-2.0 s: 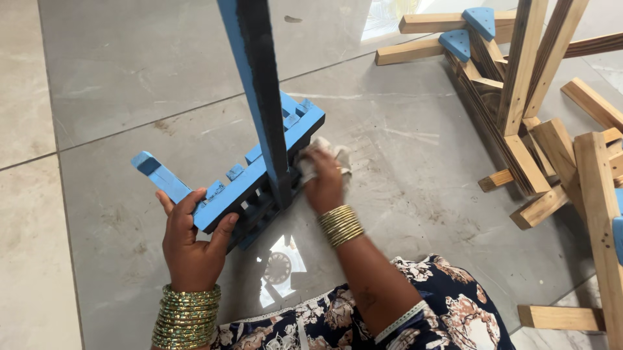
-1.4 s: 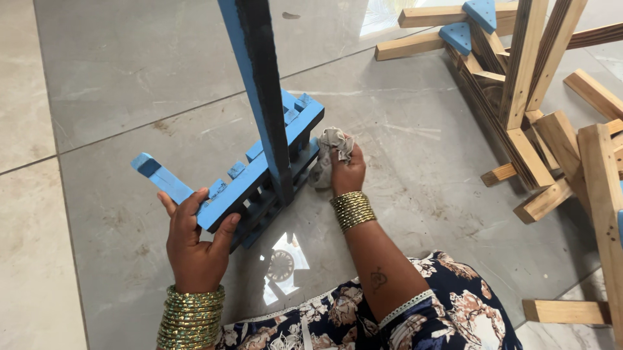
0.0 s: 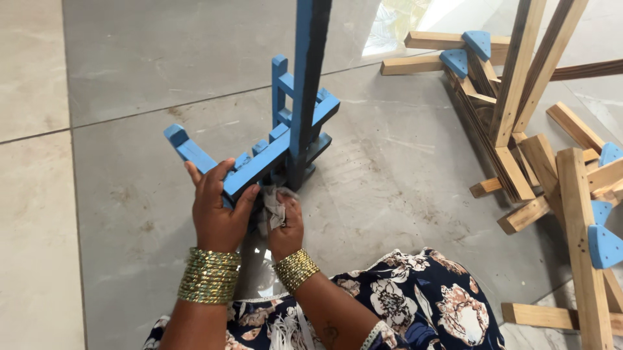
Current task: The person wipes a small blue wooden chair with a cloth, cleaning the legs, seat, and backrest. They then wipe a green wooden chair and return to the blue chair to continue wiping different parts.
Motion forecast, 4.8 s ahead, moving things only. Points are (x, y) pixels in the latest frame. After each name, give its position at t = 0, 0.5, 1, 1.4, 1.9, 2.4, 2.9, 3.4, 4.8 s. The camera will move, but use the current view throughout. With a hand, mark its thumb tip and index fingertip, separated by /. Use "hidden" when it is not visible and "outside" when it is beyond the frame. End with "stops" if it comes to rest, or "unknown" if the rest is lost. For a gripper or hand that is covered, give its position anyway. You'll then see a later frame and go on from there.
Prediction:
small blue wooden chair with long handle: (274, 167) (266, 163) (263, 170) (255, 170) (249, 177) (244, 180) (242, 186) (246, 178) (255, 167)
off-white cloth: (274, 206) (278, 209) (280, 211) (283, 191) (288, 144) (311, 97) (290, 57) (299, 124) (308, 193)
left hand: (256, 186)/(233, 161) (250, 184)/(226, 160) (247, 189)/(224, 161) (241, 190)/(217, 161) (238, 194)/(215, 164) (236, 195)/(213, 164) (232, 199)/(211, 170) (236, 198)/(216, 168) (240, 192)/(220, 162)
right hand: (271, 212)/(276, 192) (286, 207)/(290, 192) (287, 221)/(280, 199) (286, 208)/(276, 192) (274, 170)/(272, 154) (303, 125)/(306, 96) (270, 85)/(275, 48) (283, 142)/(282, 117) (313, 192)/(314, 166)

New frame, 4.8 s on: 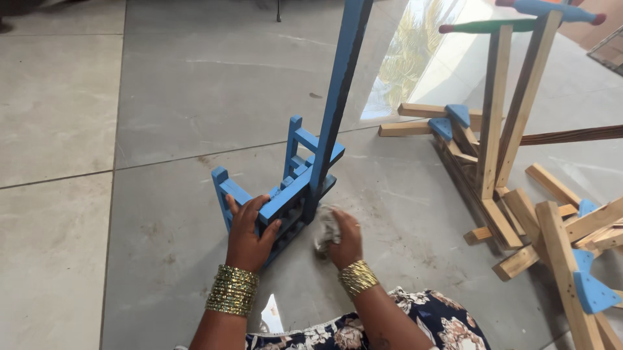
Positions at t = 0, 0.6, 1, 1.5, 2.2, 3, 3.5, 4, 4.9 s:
small blue wooden chair with long handle: (292, 201) (304, 187) (305, 186) (298, 190) (298, 190) (302, 188) (298, 192) (295, 190) (289, 191)
off-white cloth: (327, 229) (291, 225) (280, 219) (339, 173) (344, 159) (341, 172) (329, 205) (289, 221) (290, 208)
left hand: (278, 221)/(267, 196) (254, 218)/(252, 183) (254, 215)/(247, 180) (271, 210)/(261, 187) (272, 208)/(265, 189) (275, 208)/(267, 189) (272, 209)/(264, 190) (272, 211)/(264, 191) (270, 215)/(260, 194)
right hand: (331, 229)/(333, 206) (287, 231)/(282, 210) (283, 233)/(278, 220) (335, 166)/(330, 152) (341, 159)/(345, 145) (330, 186)/(337, 168) (328, 215)/(331, 202) (282, 235)/(283, 215) (282, 213)/(292, 185)

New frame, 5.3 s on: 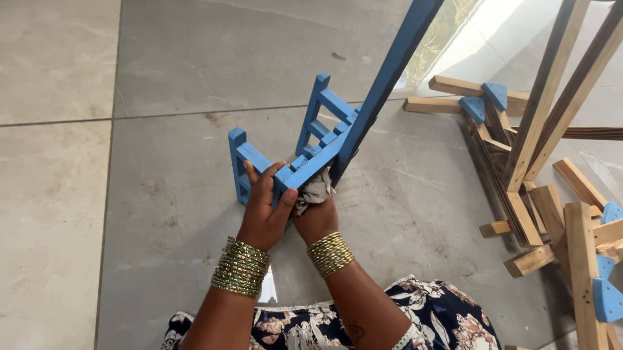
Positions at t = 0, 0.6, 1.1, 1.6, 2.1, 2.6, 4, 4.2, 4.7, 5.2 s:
small blue wooden chair with long handle: (313, 163) (316, 171) (317, 170) (313, 168) (312, 166) (314, 162) (313, 171) (313, 170) (329, 184) (325, 181)
off-white cloth: (313, 192) (301, 211) (294, 228) (288, 242) (283, 256) (342, 194) (373, 183) (394, 171) (367, 196) (365, 188)
left hand: (295, 192)/(283, 165) (296, 195)/(284, 168) (298, 195)/(286, 167) (297, 193)/(285, 167) (297, 191)/(285, 164) (299, 188)/(288, 163) (297, 203)/(279, 184) (296, 205)/(280, 187) (298, 216)/(292, 192) (298, 212)/(292, 193)
right hand: (288, 190)/(288, 169) (285, 245)/(277, 227) (278, 259)/(268, 249) (273, 274)/(267, 269) (288, 254)/(273, 245) (354, 190)/(351, 179) (373, 188)/(384, 170) (378, 177)/(387, 155) (381, 191)/(382, 179) (369, 187)/(364, 174)

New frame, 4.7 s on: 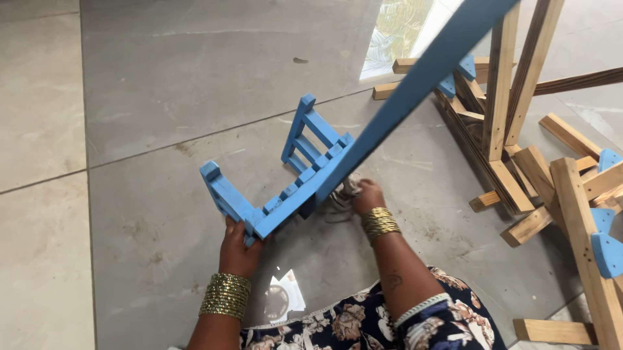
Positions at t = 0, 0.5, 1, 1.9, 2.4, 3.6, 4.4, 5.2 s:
small blue wooden chair with long handle: (292, 196) (288, 194) (289, 194) (284, 190) (284, 192) (301, 193) (300, 225) (256, 218)
off-white cloth: (344, 197) (333, 192) (349, 182) (328, 181) (325, 173) (354, 196) (370, 188) (317, 276)
left hand: (266, 235)/(256, 212) (266, 231)/(257, 213) (265, 231)/(257, 215) (262, 227)/(254, 211) (261, 228)/(253, 212) (264, 242)/(259, 219) (227, 231)/(252, 227) (254, 237)/(243, 237)
right hand: (356, 189)/(355, 177) (337, 190)/(330, 178) (359, 172)/(372, 160) (334, 179)/(326, 162) (326, 180)/(322, 164) (367, 185)/(360, 182) (369, 186)/(361, 185) (335, 255)/(334, 254)

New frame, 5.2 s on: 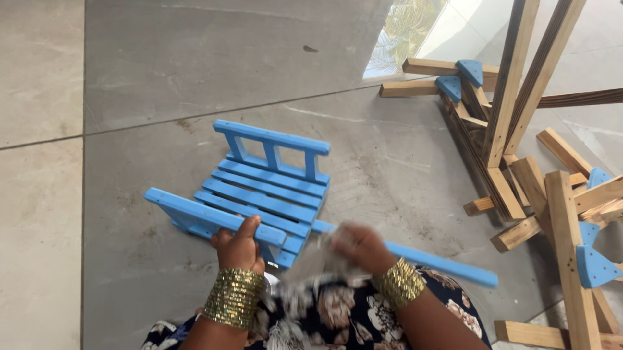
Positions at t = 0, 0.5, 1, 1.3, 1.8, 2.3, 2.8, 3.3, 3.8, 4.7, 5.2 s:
small blue wooden chair with long handle: (258, 201) (262, 196) (259, 177) (255, 180) (255, 187) (257, 195) (259, 205) (248, 199) (235, 202) (244, 198) (238, 197)
off-white cloth: (313, 262) (355, 188) (327, 216) (307, 244) (344, 212) (312, 201) (321, 242) (286, 208) (267, 208) (260, 171) (236, 167)
left hand: (254, 219)/(243, 218) (273, 219)/(255, 212) (277, 205)/(256, 193) (273, 207)/(256, 196) (271, 224)/(250, 220) (277, 237)/(260, 230) (277, 254)/(255, 244) (295, 259)/(288, 244) (304, 274)/(282, 257) (222, 198)/(162, 216) (223, 204)/(179, 207)
right hand: (333, 244)/(331, 243) (399, 166)/(391, 165) (340, 169)/(340, 163) (296, 267)/(310, 221) (347, 192)/(350, 190) (319, 207)/(318, 202) (329, 242)/(328, 235) (292, 246)/(279, 230) (273, 225)/(261, 213) (265, 167)/(264, 160) (243, 179)/(230, 158)

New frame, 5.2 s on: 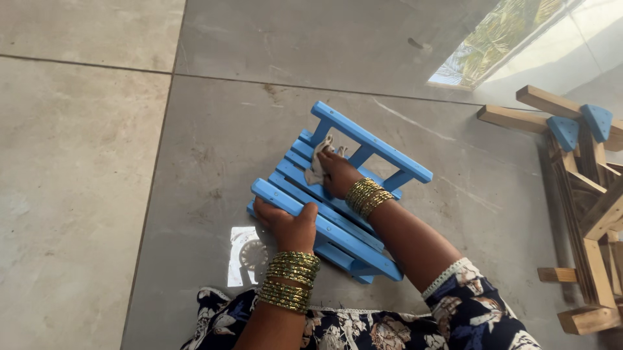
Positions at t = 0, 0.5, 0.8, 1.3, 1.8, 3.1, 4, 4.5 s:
small blue wooden chair with long handle: (326, 199) (327, 202) (326, 202) (330, 201) (333, 197) (333, 206) (342, 201) (348, 199)
off-white cloth: (321, 160) (326, 150) (322, 158) (390, 236) (309, 148) (430, 261) (371, 258) (386, 235)
left hand: (311, 203)/(262, 190) (296, 209)/(262, 203) (298, 210)/(266, 204) (298, 214)/(260, 208) (299, 216)/(259, 208) (256, 209)/(257, 209) (317, 224)/(299, 208) (340, 214)/(303, 197)
right hand: (325, 176)/(318, 149) (332, 153)/(339, 136) (327, 173)/(321, 145) (408, 255)/(391, 249) (322, 144)/(326, 134) (445, 275)/(441, 254) (373, 298)/(369, 269) (397, 254)/(397, 227)

